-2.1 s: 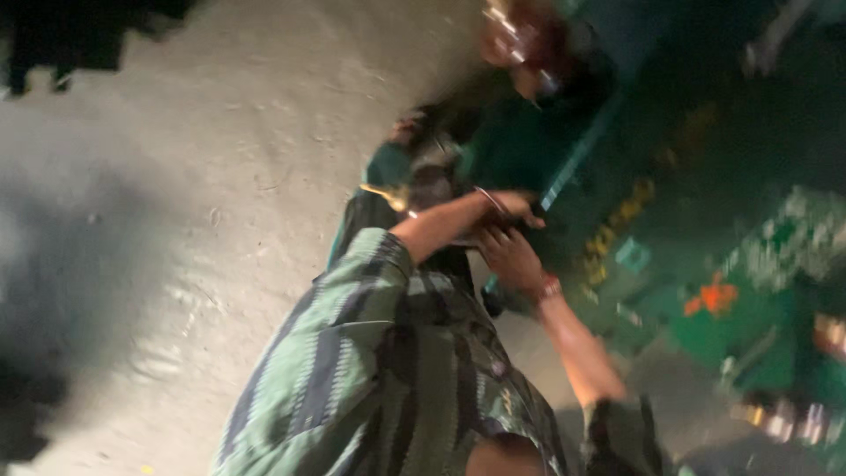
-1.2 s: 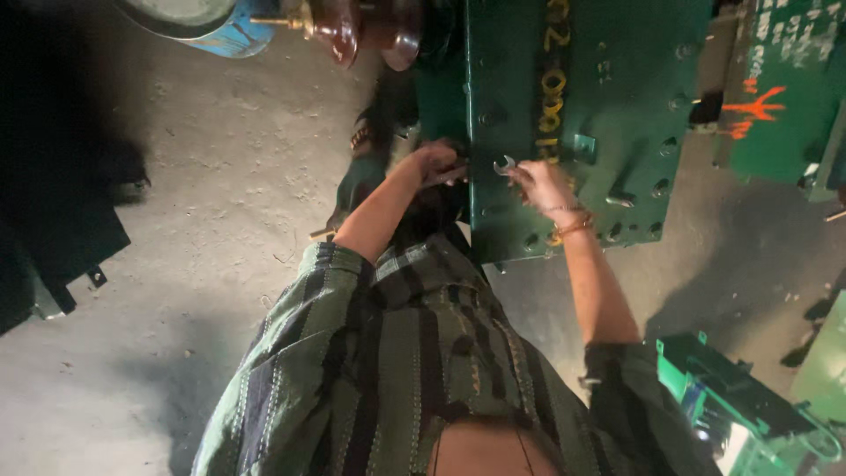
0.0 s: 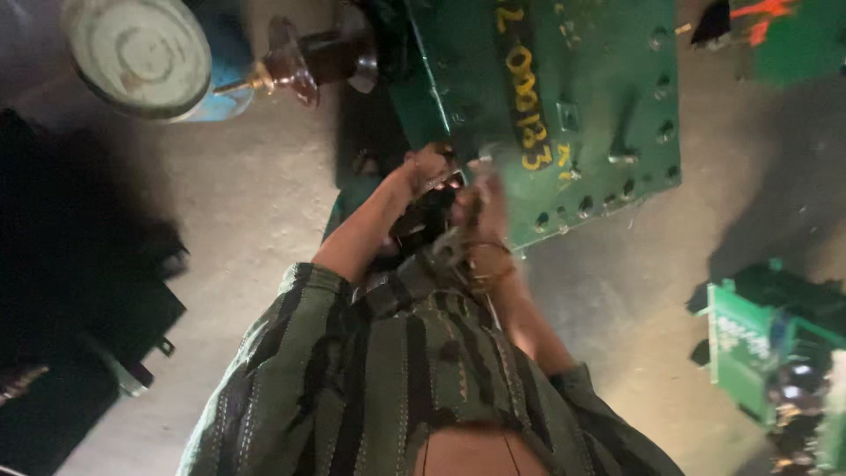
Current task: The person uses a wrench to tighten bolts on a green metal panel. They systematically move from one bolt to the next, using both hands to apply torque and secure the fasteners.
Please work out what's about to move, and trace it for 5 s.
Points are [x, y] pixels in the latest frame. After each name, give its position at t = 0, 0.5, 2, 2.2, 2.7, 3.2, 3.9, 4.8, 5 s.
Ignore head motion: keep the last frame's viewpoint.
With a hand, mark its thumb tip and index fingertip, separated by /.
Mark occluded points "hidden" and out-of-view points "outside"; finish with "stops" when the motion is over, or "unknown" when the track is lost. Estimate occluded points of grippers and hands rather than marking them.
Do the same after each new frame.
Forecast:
silver open-ended wrench: [478, 192] [515, 151] [518, 160] [528, 170] [476, 204] [427, 172] [526, 185] [543, 192] [540, 148]
dark steel wrench: [434, 185] [417, 171] [445, 149] hidden hidden hidden hidden [423, 152] [428, 167]
left hand: [447, 150]/[459, 150] [444, 142]/[444, 155] [461, 125]/[447, 148] [462, 130]/[445, 146] [458, 134]/[450, 154] [445, 149]/[447, 172] [494, 125]/[479, 99] [469, 105]/[471, 120] [473, 122]/[467, 142]
right hand: [488, 179]/[475, 172] [490, 149]/[498, 144] [546, 162]/[526, 184] [535, 170]/[548, 192] [475, 202]/[466, 229] [404, 170]/[386, 176] [538, 190]/[533, 208] [552, 198]/[558, 206] [560, 145]/[557, 153]

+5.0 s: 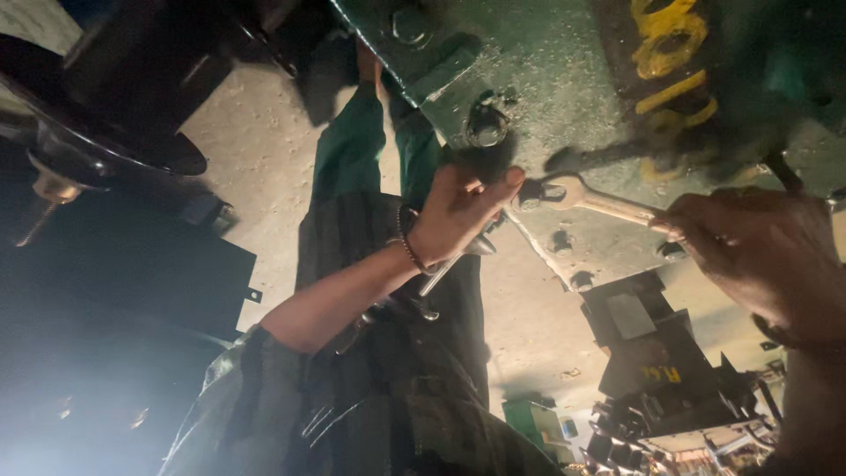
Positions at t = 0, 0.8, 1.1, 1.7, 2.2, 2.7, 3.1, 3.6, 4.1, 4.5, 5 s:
silver open-ended wrench: [641, 214] [568, 238] [587, 217] [607, 224] [566, 269] [583, 249] [608, 204] [608, 210] [530, 257] [500, 274] [584, 199]
dark steel wrench: [449, 262] hidden hidden hidden hidden hidden hidden hidden [266, 218] [324, 279] [418, 194]
left hand: [527, 183]/[516, 197] [527, 207]/[520, 173] [564, 176]/[552, 161] [598, 150]/[601, 127] [478, 204]/[469, 198] [561, 237]/[545, 176] [602, 171]/[578, 160] [605, 141]/[598, 113] [350, 162]/[353, 145] [389, 221]/[403, 215] [455, 156]/[482, 126]
right hand: [677, 226]/[669, 230] [576, 228]/[596, 253] [591, 230]/[600, 248] [608, 259]/[601, 266] [558, 283]/[576, 290] [582, 262]/[619, 280] [611, 229]/[639, 251] [588, 235]/[604, 250] [523, 273]/[526, 282] [485, 292]/[491, 304] [600, 222]/[598, 191]

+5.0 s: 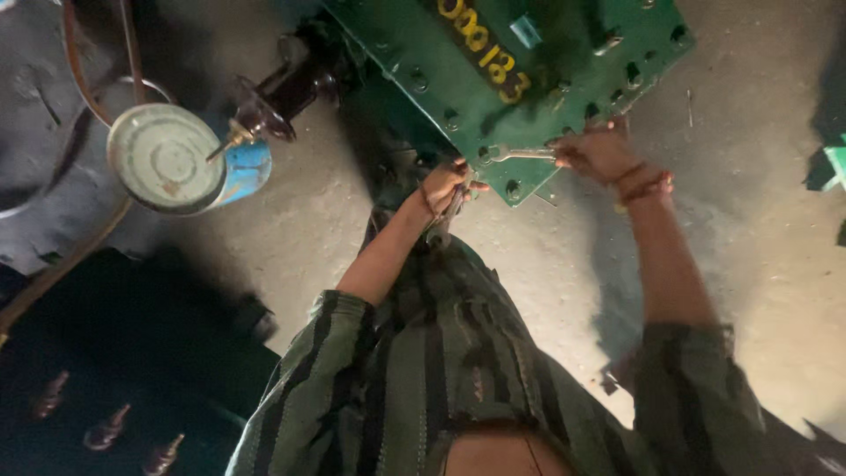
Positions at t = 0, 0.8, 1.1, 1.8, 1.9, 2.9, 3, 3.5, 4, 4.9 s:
silver open-ended wrench: [545, 153] [544, 196] [479, 216] [539, 153] [535, 154] [511, 181] [534, 165] [527, 148] [524, 198] [548, 185]
dark steel wrench: [452, 209] [474, 221] [461, 248] [488, 212] [491, 211] [480, 212] [478, 207] [472, 205] [475, 204] [497, 207]
left hand: [468, 174]/[479, 155] [487, 195]/[491, 183] [482, 209]/[484, 199] [493, 172]/[503, 174] [489, 170]/[498, 171] [483, 165]/[494, 165] [480, 165]/[495, 168] [483, 179]/[487, 179] [476, 163]/[491, 175] [500, 172]/[511, 174]
right hand: [559, 161]/[550, 148] [563, 210]/[558, 199] [464, 220]/[456, 225] [537, 151]/[542, 143] [532, 151]/[537, 141] [510, 184]/[504, 188] [534, 163]/[541, 166] [517, 151]/[530, 151] [521, 191]/[520, 188] [551, 189]/[551, 188]

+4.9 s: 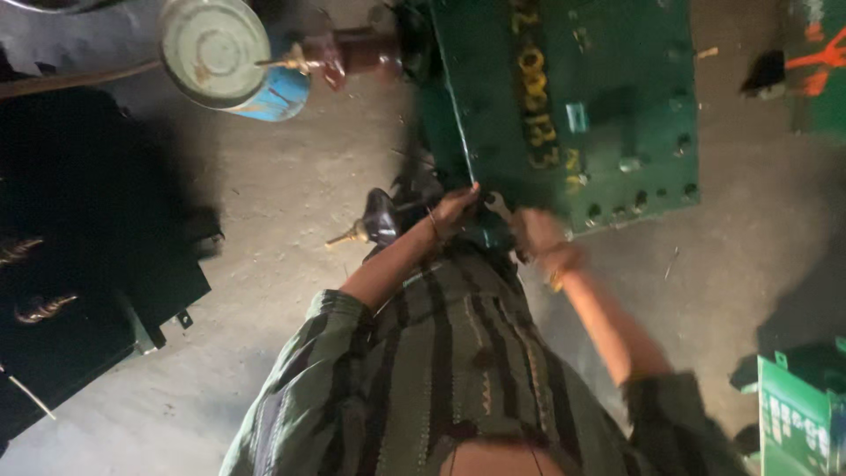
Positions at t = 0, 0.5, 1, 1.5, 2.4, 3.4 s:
silver open-ended wrench: [513, 221] [470, 168] [530, 155] [529, 155] hidden hidden
dark steel wrench: [461, 218] [456, 202] [451, 186] [471, 212] hidden hidden
blue bucket with pale lid: [227, 58] [227, 58] [227, 58] [227, 58] [227, 58] [278, 190]
left hand: [479, 187]/[487, 194] [480, 175]/[485, 170] [480, 154]/[475, 169] [481, 206]/[482, 203] [260, 293]/[270, 297] [177, 256]/[185, 258]
right hand: [514, 225]/[514, 225] [463, 183]/[462, 189] [519, 153]/[527, 156] [509, 173]/[539, 177] [292, 169]/[300, 171] [372, 232]/[379, 234]

